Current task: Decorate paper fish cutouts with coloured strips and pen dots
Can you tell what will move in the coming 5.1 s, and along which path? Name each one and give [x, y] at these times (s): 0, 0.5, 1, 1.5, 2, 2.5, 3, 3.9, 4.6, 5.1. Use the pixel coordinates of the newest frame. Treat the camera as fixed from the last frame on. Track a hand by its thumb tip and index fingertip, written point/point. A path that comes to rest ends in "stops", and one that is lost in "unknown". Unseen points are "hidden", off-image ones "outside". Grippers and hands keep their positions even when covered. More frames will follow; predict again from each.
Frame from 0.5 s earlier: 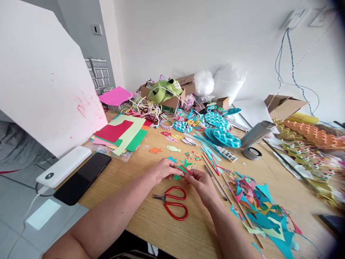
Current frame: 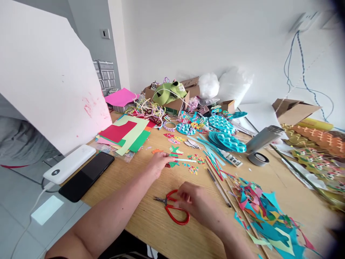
red-handled scissors: [172, 204] [181, 193] [183, 179] [183, 179] [183, 178] [184, 178] [184, 177] [172, 199] stops
green paper fish cutout: [173, 158] [170, 153] [174, 156] [176, 159] [176, 159] [176, 159] [176, 159] [169, 151] stops
light blue paper strip: [185, 160] [180, 152] [185, 155] [192, 157] [189, 158] [191, 157] [194, 155] hidden hidden hidden
left hand: [178, 159]/[177, 159] [175, 153]/[174, 152] [179, 156]/[179, 155] [181, 159]/[180, 160] [182, 159]/[181, 160] [182, 160]/[180, 161] [181, 160]/[180, 161] [173, 152]/[172, 152] stops
right hand: [179, 195]/[181, 198] [182, 193]/[181, 198] [178, 179]/[182, 186] [181, 178]/[184, 185] [182, 178]/[184, 184] [184, 178]/[184, 183] [184, 179]/[186, 185] [195, 175]/[192, 178] [188, 170]/[188, 172] [187, 168]/[188, 170]

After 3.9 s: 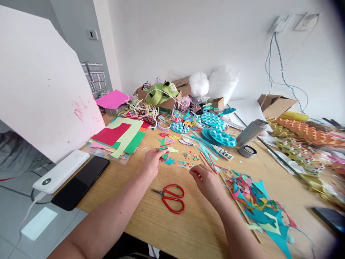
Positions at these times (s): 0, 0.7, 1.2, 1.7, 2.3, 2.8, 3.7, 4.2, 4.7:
green paper fish cutout: [164, 150] [164, 151] [164, 151] [172, 157] [174, 161] [174, 162] [178, 162] [178, 164] [178, 165]
light blue paper strip: hidden hidden hidden [188, 174] [185, 180] [185, 175] [183, 162] [179, 164] [179, 165]
left hand: [168, 151]/[167, 151] [168, 151]/[168, 151] [169, 151]/[169, 151] [175, 158]/[178, 156] [178, 163]/[179, 161] [177, 162]/[179, 161] [178, 165]/[178, 165] stops
right hand: [191, 172]/[188, 175] [184, 168]/[184, 169] [183, 165]/[184, 168] [186, 164]/[187, 168] [183, 168]/[185, 174] [181, 169]/[181, 173] [186, 162]/[185, 162] [179, 164]/[180, 167] [180, 164]/[180, 168]

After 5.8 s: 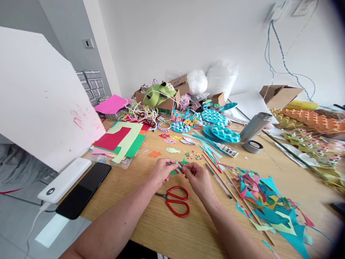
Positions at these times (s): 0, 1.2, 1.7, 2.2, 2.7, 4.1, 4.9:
light blue paper strip: [180, 166] [180, 165] [181, 167] [181, 169] [181, 171] [185, 175] [186, 181]
right hand: [181, 166]/[182, 170] [181, 164]/[187, 168] [179, 167]/[181, 172] [180, 168]/[182, 173] [178, 168]/[180, 174] [183, 165]/[182, 169] [178, 173]/[180, 176]

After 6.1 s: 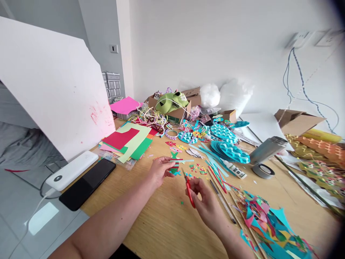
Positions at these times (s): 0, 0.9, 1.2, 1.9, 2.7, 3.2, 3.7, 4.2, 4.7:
green paper fish cutout: [174, 166] [177, 166] [177, 167] [180, 169] [179, 169] [179, 170] [179, 172] stops
left hand: [177, 163]/[174, 160] [181, 167]/[178, 163] [182, 167]/[178, 165] [186, 170]/[181, 169] [185, 171]/[179, 169] [185, 172]/[179, 170] stops
right hand: [187, 189]/[188, 192] [186, 191]/[187, 195] [186, 191]/[188, 196] [188, 192]/[190, 199] [187, 192]/[190, 201] [185, 192]/[189, 201] [187, 192]/[190, 201] [187, 192]/[189, 199] [186, 192]/[187, 198]

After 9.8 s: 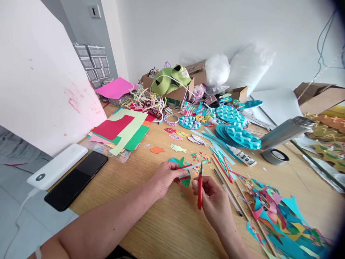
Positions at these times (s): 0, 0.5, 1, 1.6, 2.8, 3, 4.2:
red-handled scissors: [201, 185] [192, 190] [192, 189] [192, 189] [193, 189] [192, 189] [203, 184]
green paper fish cutout: [184, 173] [179, 168] [180, 168] [179, 168] [181, 170] [181, 170] [186, 175]
light blue paper strip: [192, 166] [188, 160] [189, 160] [189, 160] [190, 162] [190, 162] [196, 168]
left hand: [191, 172]/[189, 173] [186, 165]/[183, 167] [187, 166]/[184, 168] [186, 166]/[183, 168] [188, 168]/[186, 170] [188, 168]/[186, 170] [193, 173]/[189, 175]
right hand: [190, 182]/[194, 185] [185, 187]/[189, 194] [184, 187]/[190, 195] [185, 187]/[190, 194] [186, 186]/[190, 195] [187, 186]/[191, 195] [190, 184]/[195, 181]

